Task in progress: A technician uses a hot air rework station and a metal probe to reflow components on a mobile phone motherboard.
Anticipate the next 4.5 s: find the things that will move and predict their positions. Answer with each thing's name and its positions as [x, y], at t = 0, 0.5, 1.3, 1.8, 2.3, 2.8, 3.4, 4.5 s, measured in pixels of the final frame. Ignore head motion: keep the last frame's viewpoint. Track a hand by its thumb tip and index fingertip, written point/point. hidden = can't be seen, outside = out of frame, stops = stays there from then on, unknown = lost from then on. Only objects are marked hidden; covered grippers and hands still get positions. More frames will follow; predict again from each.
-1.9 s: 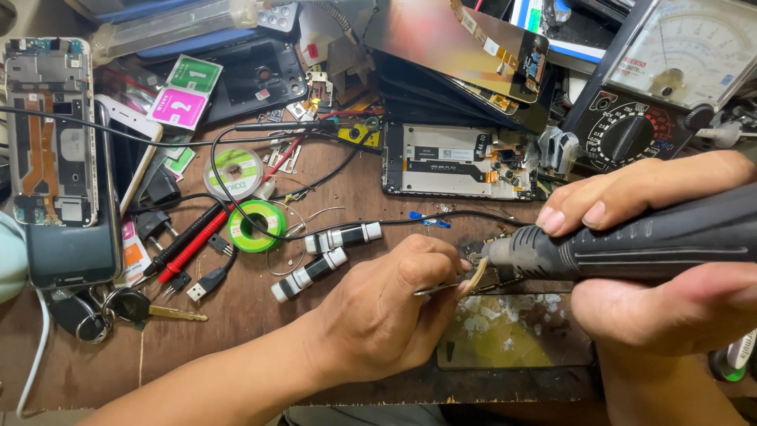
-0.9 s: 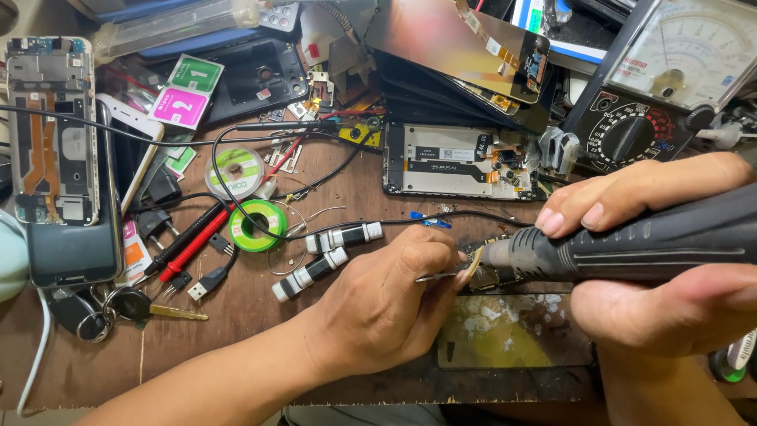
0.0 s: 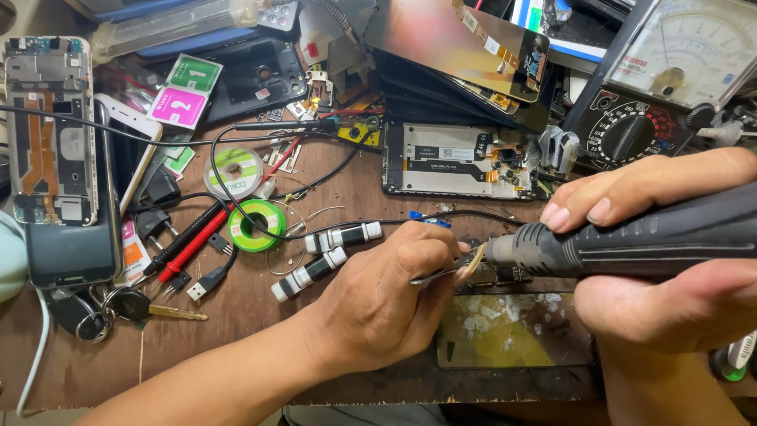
thin metal tweezers probe: [435, 276] [442, 273] [442, 270] [443, 272] [441, 269] [442, 275] [442, 263] [445, 263]
left hand: [460, 275]/[448, 259] [461, 270]/[451, 257] [461, 268]/[452, 256] [460, 266]/[452, 257] [460, 265]/[451, 253] [460, 265]/[455, 260] [457, 260]/[454, 252] [458, 259]/[452, 253]

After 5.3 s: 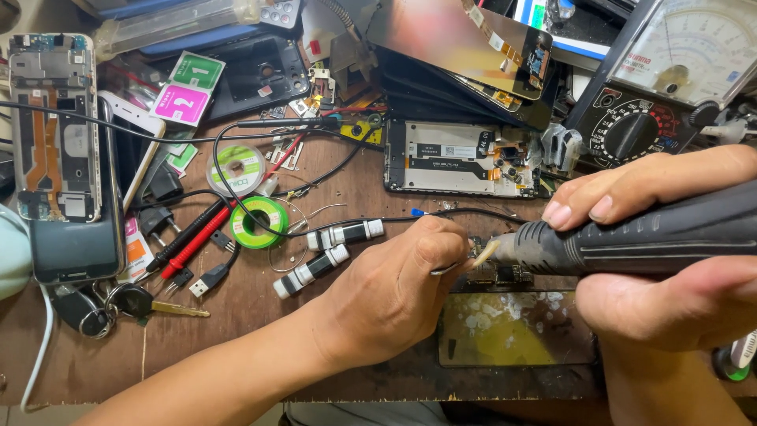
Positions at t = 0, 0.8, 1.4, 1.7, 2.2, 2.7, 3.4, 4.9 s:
left hand: [457, 257]/[456, 255] [450, 255]/[458, 258] [450, 256]/[460, 260] [454, 255]/[457, 258] [463, 258]/[457, 253] [447, 253]/[456, 256] [438, 256]/[460, 260] [457, 257]/[457, 250]

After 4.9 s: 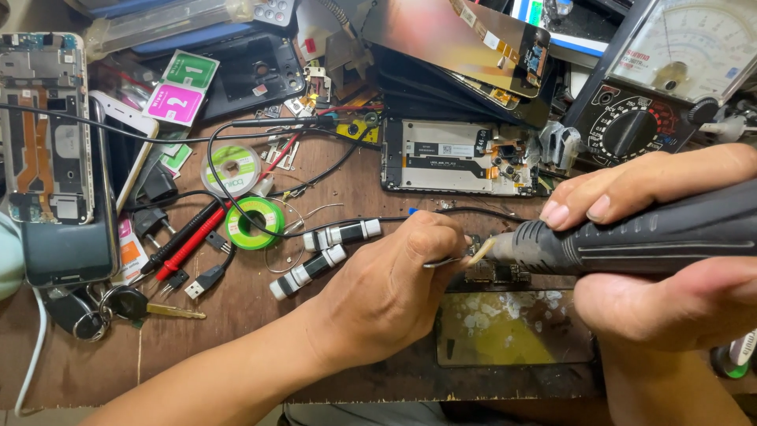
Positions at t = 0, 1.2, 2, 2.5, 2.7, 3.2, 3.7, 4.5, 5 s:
black hot air rework gun: [639, 238] [657, 245] [668, 245] [671, 247] [669, 246] [658, 249] [660, 253] [654, 253] [651, 252]
thin metal tweezers probe: [445, 262] [426, 233] [429, 231] [421, 233] [418, 236] [412, 237] [409, 239] [417, 234] [420, 234]
small phone motherboard: [492, 269] [492, 269] [500, 260] [496, 253] [493, 251] [487, 249] stops
left hand: [455, 258]/[455, 250] [435, 239]/[441, 224] [442, 240]/[443, 224] [436, 244]/[432, 221] [430, 244]/[428, 222] [425, 246]/[420, 226] [423, 242]/[423, 232] [414, 240]/[423, 224] [414, 238]/[423, 225]
right hand: [749, 279]/[627, 207] outside/[632, 217] outside/[630, 225] outside outside outside/[618, 228] outside/[627, 227] outside/[619, 234] outside/[620, 233]

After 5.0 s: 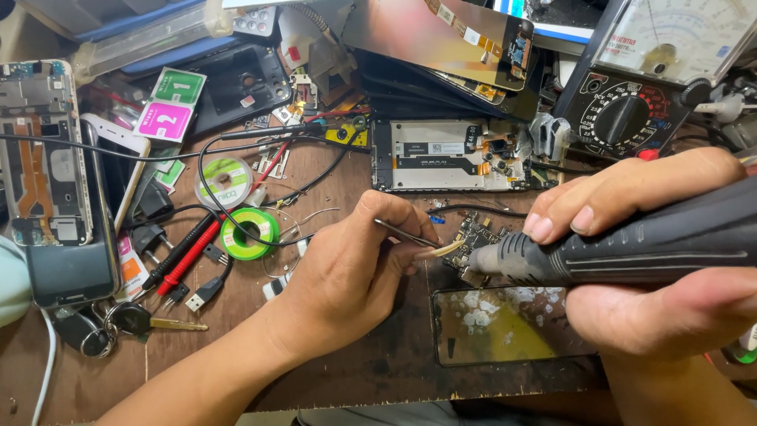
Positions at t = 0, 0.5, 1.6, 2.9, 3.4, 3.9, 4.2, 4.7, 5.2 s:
black hot air rework gun: [630, 245] [629, 245] [629, 243] [627, 245] [625, 243] [624, 242] [624, 242] [627, 236] [647, 236]
thin metal tweezers probe: [409, 235] [411, 238] [415, 251] [418, 260] [420, 281] [420, 301] [421, 308] [394, 290] [410, 289]
small phone motherboard: [473, 248] [474, 248] [476, 244] [473, 236] [471, 238] [471, 238] [471, 238] [469, 232] [477, 233]
left hand: [405, 240]/[411, 226] [410, 242]/[413, 231] [418, 253]/[424, 240] [416, 260]/[427, 244] [430, 269]/[432, 269] [408, 270]/[438, 273] [405, 269]/[440, 274] [404, 271]/[403, 281] [426, 282]/[414, 277]
right hand: [743, 296]/[605, 225] [748, 297]/[607, 225] [745, 290]/[604, 224] [734, 291]/[608, 221] [736, 292]/[610, 214] [732, 292]/[605, 218] [735, 291]/[609, 215] [748, 287]/[612, 210] outside/[612, 217]

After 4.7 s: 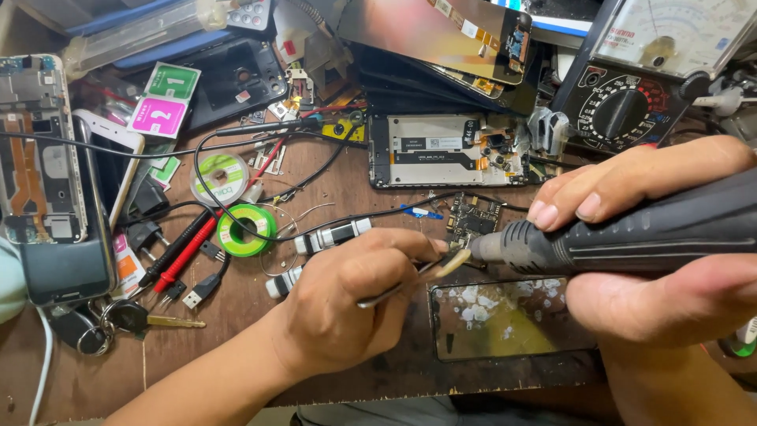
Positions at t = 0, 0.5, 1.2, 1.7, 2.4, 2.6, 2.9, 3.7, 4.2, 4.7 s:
black hot air rework gun: [630, 233] [651, 233] [661, 222] [646, 237] [647, 244] [642, 246] [634, 244] [619, 220] [653, 210] [661, 214]
thin metal tweezers probe: [396, 288] [412, 287] [466, 317] [411, 239] [447, 238] [453, 237] [419, 233] [412, 321] [412, 252] [409, 261]
small phone motherboard: [472, 230] [480, 231] [479, 231] [475, 233] [485, 241] [483, 250] [478, 247] [473, 248] [478, 248] [490, 254]
left hand: [406, 269]/[405, 279] [429, 280]/[417, 275] [448, 308]/[473, 298] [436, 238]/[412, 233] [462, 232]/[459, 219] [468, 241]/[466, 223] [450, 233]/[442, 207] [440, 289]/[432, 288] [431, 248]/[417, 242] [435, 259]/[429, 237]
right hand: [753, 283]/[616, 208] outside/[615, 215] outside/[654, 183] outside/[633, 209] outside/[635, 208] outside/[627, 212] outside/[625, 214] [724, 251]/[612, 195] outside/[638, 182] outside/[642, 189]

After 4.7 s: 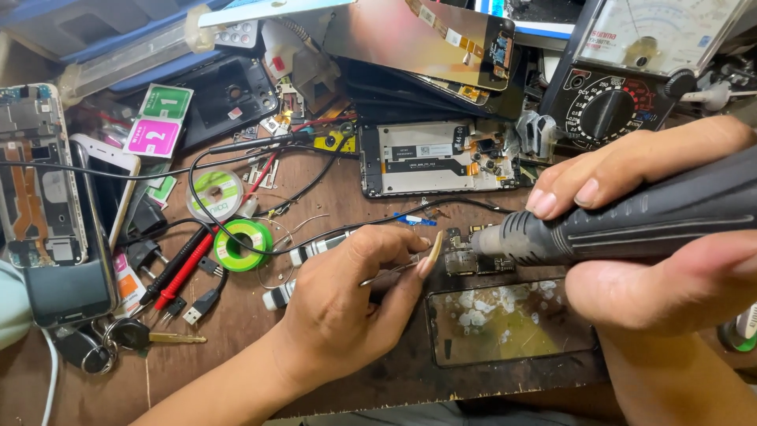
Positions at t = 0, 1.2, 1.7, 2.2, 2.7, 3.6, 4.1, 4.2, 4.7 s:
black hot air rework gun: [629, 219] [629, 207] [615, 209] [615, 209] [614, 204] [684, 206] [606, 220] [608, 221] [622, 223]
left hand: [421, 267]/[413, 245] [404, 269]/[407, 264] [408, 256]/[405, 250] [411, 260]/[408, 250] [410, 258]/[407, 249] [415, 263]/[408, 259] [416, 265]/[410, 255] stops
right hand: [751, 252]/[616, 191] [722, 227]/[655, 113] [715, 239]/[711, 78] [713, 248]/[720, 89] [715, 252]/[582, 194] [749, 254]/[729, 91] [711, 252]/[596, 185] [711, 252]/[593, 189] [727, 258]/[700, 92]

